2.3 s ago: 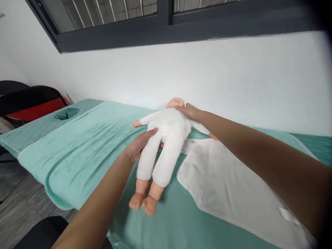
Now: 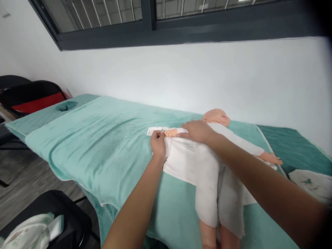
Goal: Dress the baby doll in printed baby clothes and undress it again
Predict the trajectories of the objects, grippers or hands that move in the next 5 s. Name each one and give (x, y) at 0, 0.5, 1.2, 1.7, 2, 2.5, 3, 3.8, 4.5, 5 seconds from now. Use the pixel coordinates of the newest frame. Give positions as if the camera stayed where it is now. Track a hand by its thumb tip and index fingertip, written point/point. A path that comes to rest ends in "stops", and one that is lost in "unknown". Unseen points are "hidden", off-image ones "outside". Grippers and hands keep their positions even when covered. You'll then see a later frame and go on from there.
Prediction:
baby doll with white cloth body: (218, 145) (219, 147) (216, 146) (215, 145) (213, 146) (215, 146) (202, 142) (200, 145) stops
printed baby shirt: (188, 159) (189, 160) (187, 159) (186, 159) (187, 155) (187, 154) (187, 144) (191, 140) (194, 144) (195, 151)
left hand: (164, 132)/(164, 134) (169, 133)/(170, 137) (177, 137)/(179, 139) (175, 136)/(177, 138) (174, 137)/(173, 134) (184, 131)/(183, 132) (192, 120)/(191, 123) (213, 165)/(218, 157) (199, 171)/(202, 171) (210, 130)/(208, 126)
right hand: (178, 134)/(186, 133) (178, 133)/(185, 132) (181, 131)/(183, 130) (182, 129)/(181, 125) (209, 128)/(211, 122) (236, 138)/(234, 137) (219, 140)/(218, 131) (217, 143)/(216, 133) (217, 143)/(216, 133) unknown

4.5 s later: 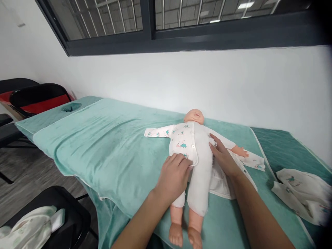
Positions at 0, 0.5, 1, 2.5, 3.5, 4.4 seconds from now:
printed baby shirt: (187, 142) (189, 149) (187, 140) hidden (193, 144) (192, 148)
left hand: (189, 166)/(192, 167) (201, 130)/(200, 126) (233, 145)/(232, 143) (219, 143)/(219, 137) (181, 126)/(185, 122) (169, 167)/(171, 168)

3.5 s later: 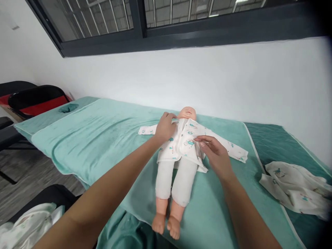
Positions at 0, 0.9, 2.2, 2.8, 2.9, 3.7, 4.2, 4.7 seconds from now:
left hand: (172, 124)/(177, 120) (161, 164)/(163, 164) (157, 145)/(159, 144) (171, 129)/(173, 128) (164, 126)/(170, 126) (142, 126)/(142, 124) (152, 142)/(151, 135) (161, 160)/(162, 154)
right hand: (201, 143)/(198, 138) (203, 171)/(205, 168) (211, 152)/(207, 149) (211, 138)/(200, 136) (215, 137)/(201, 135) (250, 147)/(249, 142) (212, 164)/(222, 151) (208, 173)/(213, 161)

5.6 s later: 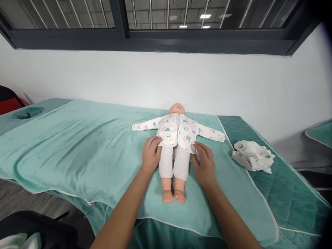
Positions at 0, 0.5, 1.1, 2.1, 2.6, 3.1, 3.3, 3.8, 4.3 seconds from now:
printed baby shirt: (177, 131) (177, 130) (176, 125) (194, 136) (194, 136) (196, 141) (196, 143) (223, 211) (223, 211)
printed baby pants: (253, 156) (253, 156) (253, 156) (247, 154) (250, 187) (155, 156) (143, 158) (152, 162) (163, 167)
left hand: (159, 145)/(163, 141) (161, 145)/(162, 145) (153, 133)/(153, 141) (154, 147)/(157, 144) (170, 148)/(171, 143) (150, 140)/(146, 129) (138, 139)/(136, 129) (153, 138)/(152, 134) (166, 150)/(167, 119)
right hand: (194, 154)/(193, 145) (189, 147)/(187, 142) (200, 142)/(197, 147) (245, 150)/(252, 147) (229, 160)/(227, 159) (189, 140)/(184, 144) (193, 160)/(191, 162) (178, 165)/(179, 136) (161, 162)/(162, 150)

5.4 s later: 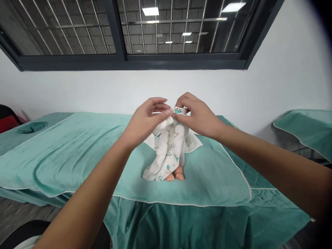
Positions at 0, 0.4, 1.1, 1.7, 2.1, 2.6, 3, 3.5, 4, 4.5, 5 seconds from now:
printed baby pants: (168, 144) (172, 141) (173, 146) (173, 141) (175, 142) (173, 140) (171, 140) (172, 139) (172, 165) (173, 185) (176, 181)
left hand: (170, 112)/(168, 103) (179, 113)/(174, 120) (177, 104)/(175, 115) (176, 116)/(179, 119) (172, 121)/(175, 121) (175, 132)/(180, 129) (173, 127)/(178, 127) (168, 120)/(175, 120) (180, 147)/(180, 149) (183, 170)/(183, 174) (187, 169)/(188, 168)
right hand: (174, 114)/(177, 113) (179, 100)/(177, 104) (181, 119)/(182, 124) (177, 117)/(173, 118) (176, 120)/(169, 122) (179, 110)/(172, 113) (172, 126)/(165, 122) (177, 123)/(171, 119) (184, 154)/(178, 152) (181, 171)/(179, 172) (189, 165)/(186, 165)

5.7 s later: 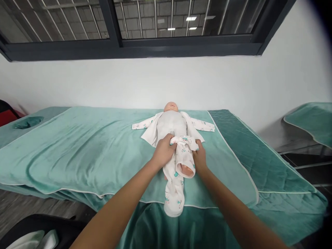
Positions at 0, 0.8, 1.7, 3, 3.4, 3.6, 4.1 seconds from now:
printed baby pants: (180, 163) (177, 152) (174, 145) (176, 145) (174, 146) (173, 147) (182, 157)
left hand: (177, 143)/(177, 141) (174, 136)/(171, 138) (168, 129)/(171, 132) (175, 134)/(175, 134) (169, 126)/(171, 125) (166, 129)/(171, 128) (174, 158)/(177, 159)
right hand: (190, 146)/(190, 144) (187, 136)/(188, 133) (171, 130)/(172, 131) (172, 129)/(168, 128) (172, 138)/(166, 136) (171, 135)/(166, 133) (171, 148)/(170, 147)

